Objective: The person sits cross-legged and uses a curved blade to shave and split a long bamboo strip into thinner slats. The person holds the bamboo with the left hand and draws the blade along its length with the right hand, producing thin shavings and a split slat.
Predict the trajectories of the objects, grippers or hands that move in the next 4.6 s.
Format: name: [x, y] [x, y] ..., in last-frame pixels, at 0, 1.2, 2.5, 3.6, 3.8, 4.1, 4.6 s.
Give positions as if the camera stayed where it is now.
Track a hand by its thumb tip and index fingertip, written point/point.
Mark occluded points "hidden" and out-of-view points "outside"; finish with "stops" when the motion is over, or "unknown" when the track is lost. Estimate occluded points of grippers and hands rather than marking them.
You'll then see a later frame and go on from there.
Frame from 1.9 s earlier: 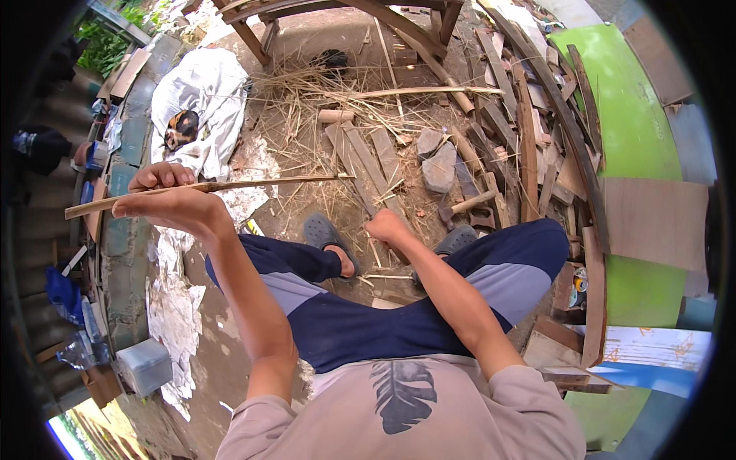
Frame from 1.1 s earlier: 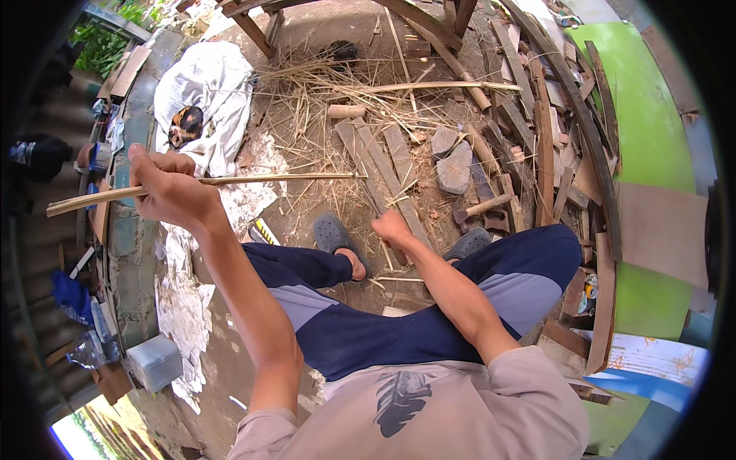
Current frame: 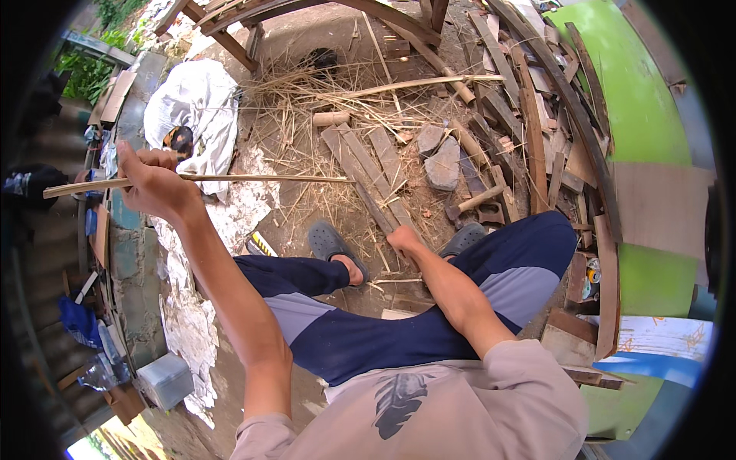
long split bamboo strip: [205, 177] [201, 259] [238, 251] [233, 262] [240, 261] [233, 258] [231, 256]
dark machete with wooden handle: [377, 214] [271, 224] [252, 240] [279, 224] [325, 215] [261, 233] [337, 199]
left hand: [118, 146]/[149, 170] [119, 271]/[158, 277] [167, 291]/[196, 292] [170, 300]/[194, 304] [179, 303]/[204, 305] [170, 298]/[193, 302] [166, 291]/[189, 293]
right hand: [389, 236]/[393, 240] [317, 276]/[330, 275] [316, 283]/[326, 274] [327, 264]/[337, 260] [342, 240]/[350, 239] [317, 272]/[327, 264] [352, 225]/[365, 234]

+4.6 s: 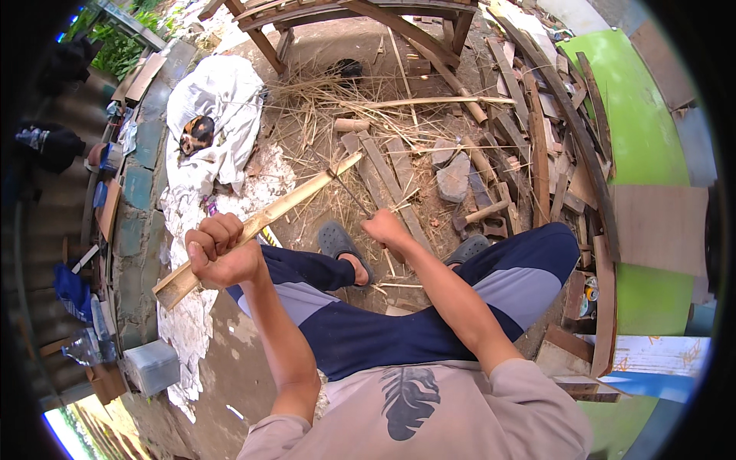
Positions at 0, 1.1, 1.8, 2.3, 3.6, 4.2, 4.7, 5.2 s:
long split bamboo strip: [260, 220] [279, 202] [277, 188] [283, 179] [284, 138] [272, 144] [280, 140] [269, 172]
dark machete with wooden handle: [353, 198] [355, 213] [354, 204] [311, 191] [381, 199] [382, 201] [385, 202] [387, 222]
left hand: [190, 243]/[210, 251] [223, 188]/[244, 214] [223, 173]/[242, 197] [226, 160]/[243, 185] [232, 94]/[242, 118] [218, 111]/[231, 136] [224, 104]/[237, 128] [210, 122]/[230, 162]
right hand: [365, 223]/[377, 233] [363, 247]/[368, 262] [360, 237]/[368, 247] [348, 235]/[355, 240] [380, 215]/[386, 220] [385, 224]/[391, 232] [391, 221]/[395, 227] [396, 249]/[402, 258]

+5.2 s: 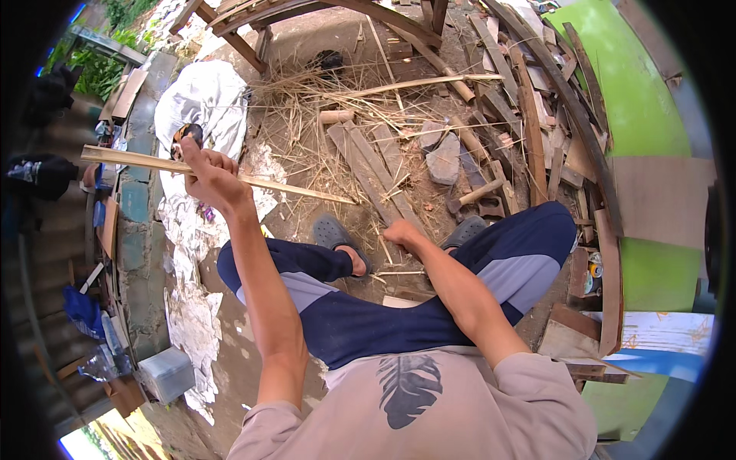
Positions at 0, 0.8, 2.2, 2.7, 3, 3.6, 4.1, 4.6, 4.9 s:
long split bamboo strip: [244, 179] [257, 174] [272, 171] [277, 167] [283, 163] [275, 169] [217, 163] [269, 173] [268, 174]
dark machete with wooden handle: [378, 210] [383, 214] [384, 220] [357, 202] [387, 214] [319, 184] [379, 210] [378, 206] [305, 188]
left hand: [181, 140]/[207, 175] [214, 145]/[226, 154] [214, 142]/[236, 170] [221, 137]/[242, 161] [229, 135]/[248, 162] [225, 142]/[244, 172] [226, 143]/[241, 169] [216, 151]/[234, 175] [216, 150]/[231, 174]
right hand: [390, 238]/[397, 246] [396, 238]/[400, 249] [384, 236]/[390, 244] [363, 235]/[375, 236] [393, 235]/[401, 240] [349, 227]/[357, 228] [382, 235]/[390, 242] [386, 238]/[392, 242] [348, 231]/[354, 229]

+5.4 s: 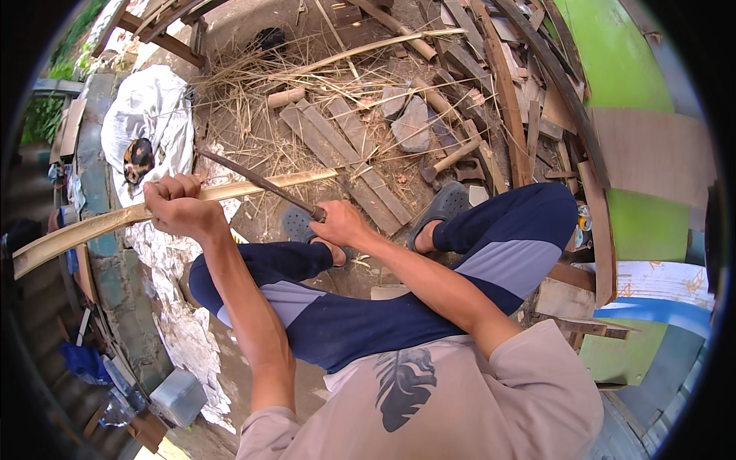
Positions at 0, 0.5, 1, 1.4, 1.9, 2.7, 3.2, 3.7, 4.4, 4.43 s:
long split bamboo strip: [210, 194] [209, 195] [209, 195] [206, 193] [206, 216] [233, 227] [240, 227] [240, 229] [232, 218] [230, 219]
dark machete with wooden handle: [265, 184] [279, 178] [344, 188] [369, 200] [353, 193] [253, 208] [268, 209] [294, 203] [359, 199] [355, 199]
left hand: [146, 185]/[169, 206] [144, 189]/[167, 209] [144, 188]/[168, 211] [143, 186]/[164, 205] [147, 213]/[166, 228] [173, 232]/[196, 244] [182, 238]/[203, 249] [184, 236]/[204, 248] [169, 219]/[191, 233] [168, 217]/[190, 232]
right hand: [316, 223]/[322, 220] [326, 218]/[332, 215] [358, 217]/[364, 220] [382, 229]/[388, 234] [365, 213]/[381, 221] [314, 259]/[324, 250] [328, 261]/[338, 252] [340, 250]/[351, 249] [368, 226]/[378, 227] [364, 224]/[374, 225]

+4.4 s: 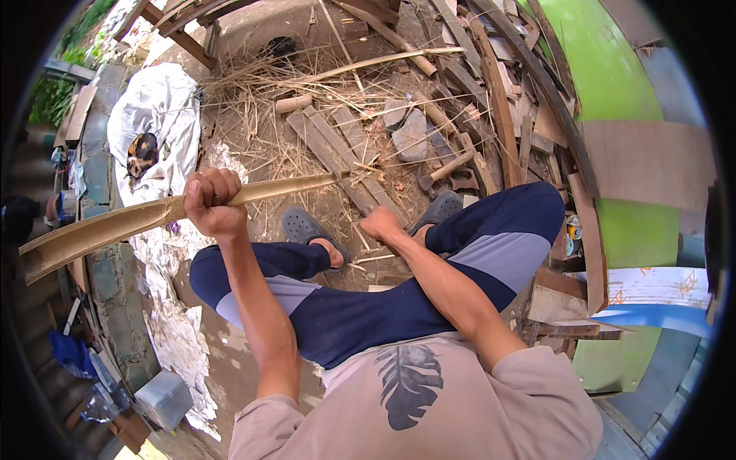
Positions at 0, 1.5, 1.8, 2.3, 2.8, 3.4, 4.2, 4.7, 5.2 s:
long split bamboo strip: [246, 193] [230, 186] [230, 189] [228, 182] [203, 201] [185, 213] [188, 210] [192, 209] [184, 222]
dark machete with wooden handle: [354, 199] [363, 199] [361, 199] [358, 197] [363, 189] [358, 188] [363, 185] [356, 195] [355, 194]
left hand: [189, 184]/[206, 203] [173, 176]/[189, 195] [170, 178]/[186, 196] [171, 171]/[186, 190] [143, 228]/[179, 207] [153, 232]/[187, 215] [135, 238]/[169, 222] [139, 233]/[175, 214] [112, 275]/[140, 246]
right hand: [363, 223]/[372, 225] [376, 217]/[382, 221] [372, 221]/[378, 224] [378, 222]/[383, 225] [371, 209]/[379, 218] [366, 210]/[378, 219] [371, 209]/[384, 216] [375, 218]/[381, 220] [379, 217]/[386, 223]

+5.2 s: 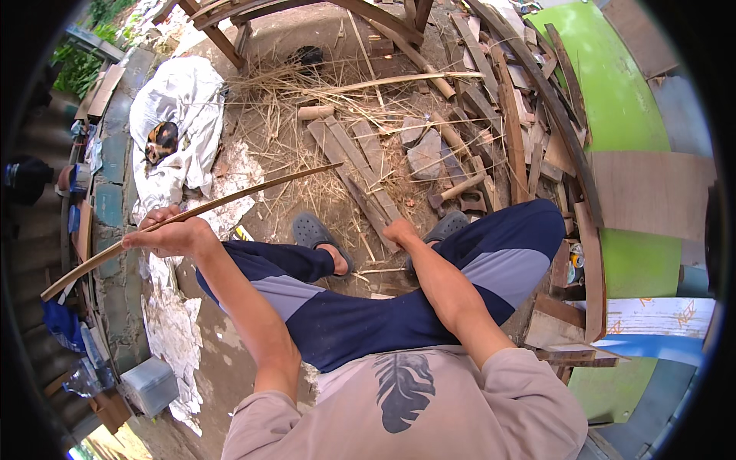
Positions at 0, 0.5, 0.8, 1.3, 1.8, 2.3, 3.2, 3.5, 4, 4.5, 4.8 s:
long split bamboo strip: [202, 208] [199, 195] [198, 184] [217, 192] [230, 180] [217, 187] [213, 198] [214, 199] [216, 194] [217, 184] [210, 186]
dark machete with wooden handle: [368, 208] [404, 181] [392, 180] [380, 166] [374, 165] [245, 183] [259, 192] [307, 181] [345, 183] [353, 180] [327, 176]
left hand: [122, 247]/[155, 225] [152, 212]/[181, 195] [161, 196]/[175, 163] [144, 202]/[169, 187] [151, 186]/[189, 194] [139, 199]/[176, 201] [136, 212]/[171, 224] [134, 212]/[168, 226] [132, 212]/[167, 221] [127, 202]/[160, 212] [117, 204]/[148, 215]
right hand: [389, 232]/[395, 239] [397, 199]/[405, 213] [385, 198]/[400, 213] [374, 188]/[387, 201] [372, 188]/[386, 200] [304, 243]/[315, 239] [320, 241]/[329, 237] [342, 225]/[349, 223] [357, 218]/[366, 218] [364, 210]/[370, 213] [350, 205]/[361, 205]

